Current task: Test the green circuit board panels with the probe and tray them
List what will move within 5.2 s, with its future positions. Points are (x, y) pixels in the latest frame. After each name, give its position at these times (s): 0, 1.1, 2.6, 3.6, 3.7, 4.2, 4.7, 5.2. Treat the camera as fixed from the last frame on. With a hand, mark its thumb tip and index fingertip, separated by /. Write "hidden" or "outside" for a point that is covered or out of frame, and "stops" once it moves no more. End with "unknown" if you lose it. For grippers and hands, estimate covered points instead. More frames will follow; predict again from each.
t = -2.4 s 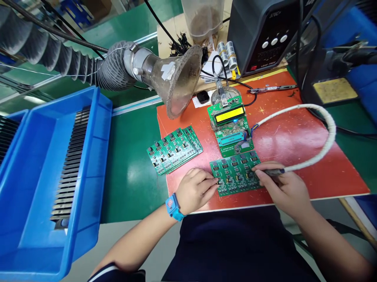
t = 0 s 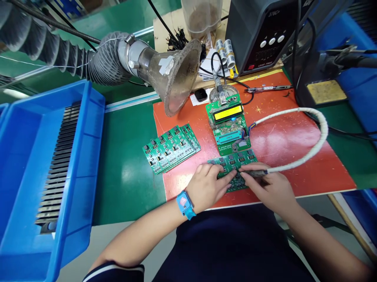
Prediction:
test probe with white-wrapped cable: (258, 173) (259, 173) (259, 173) (251, 177) stops
left hand: (230, 184)/(236, 171) (230, 192)/(226, 173) (228, 204)/(220, 169) unknown
right hand: (243, 173)/(241, 170) (244, 174)/(241, 171) (244, 174)/(242, 172) (236, 177)/(233, 175) stops

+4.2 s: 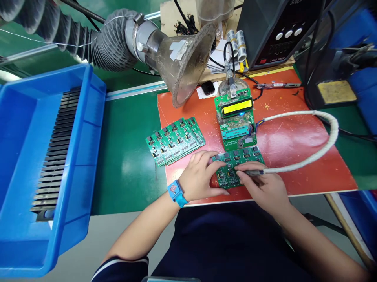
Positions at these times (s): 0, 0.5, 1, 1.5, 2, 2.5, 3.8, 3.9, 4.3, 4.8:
test probe with white-wrapped cable: (254, 172) (253, 173) (254, 172) (254, 172) (254, 172) (254, 172) (247, 177) (245, 176) (245, 176) (242, 175)
left hand: (231, 197)/(225, 165) (231, 197)/(225, 165) (231, 197)/(218, 173) stops
right hand: (239, 172)/(237, 170) (240, 172)/(237, 171) (240, 172)/(236, 171) (240, 172)/(237, 171) (240, 173)/(236, 171) (239, 172)/(236, 170) (232, 175)/(229, 174) (231, 175)/(228, 174) stops

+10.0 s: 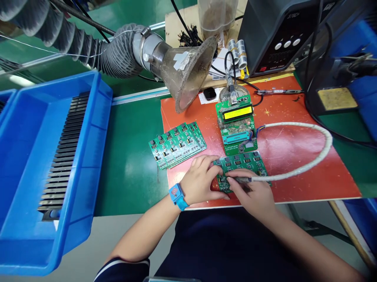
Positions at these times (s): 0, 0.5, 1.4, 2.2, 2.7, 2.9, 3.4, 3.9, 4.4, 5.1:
left hand: (231, 202)/(221, 175) (231, 200)/(221, 175) (230, 198)/(221, 175) (230, 200)/(221, 175) (230, 198)/(220, 175) (230, 197)/(221, 175) (230, 196)/(222, 173) (231, 198)/(222, 174) (229, 197)/(223, 176) (170, 172)/(155, 151)

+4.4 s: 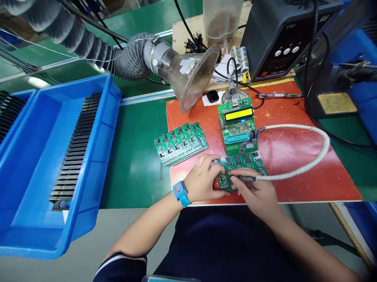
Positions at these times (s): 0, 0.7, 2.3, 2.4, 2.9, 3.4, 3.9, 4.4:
green circuit board panel: (240, 171) hidden hidden (49, 112) (112, 144) stops
stack of green circuit board panels: (181, 143) (181, 144) hidden (87, 124) (113, 135) (110, 134) (110, 133) (104, 137)
left hand: (229, 195)/(223, 174) (173, 169)/(159, 148) outside/(26, 120) outside/(22, 106) (73, 117)/(92, 125) (72, 126)/(85, 130) (74, 126)/(83, 131) (71, 126)/(81, 131)

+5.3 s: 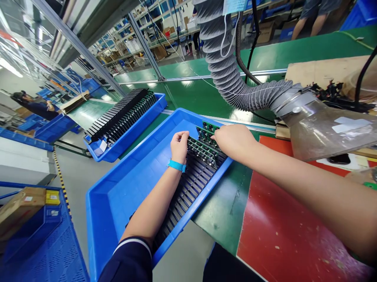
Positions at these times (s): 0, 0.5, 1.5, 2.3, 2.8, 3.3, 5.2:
green circuit board panel: (201, 154) (201, 154) (201, 154) (201, 157) (204, 155) (193, 149) hidden
stack of green circuit board panels: (207, 141) (206, 141) (212, 135) (211, 137) (213, 137) (220, 134) (220, 134)
left hand: (188, 132)/(187, 134) (187, 131)/(186, 134) (188, 125)/(189, 134) (175, 129)/(182, 141) (180, 126)/(186, 138) (173, 119)/(178, 134) unknown
right hand: (212, 138)/(220, 142) (208, 141)/(212, 144) (209, 147)/(214, 150) (220, 139)/(225, 143) (221, 140)/(226, 144) (224, 163)/(226, 165) unknown

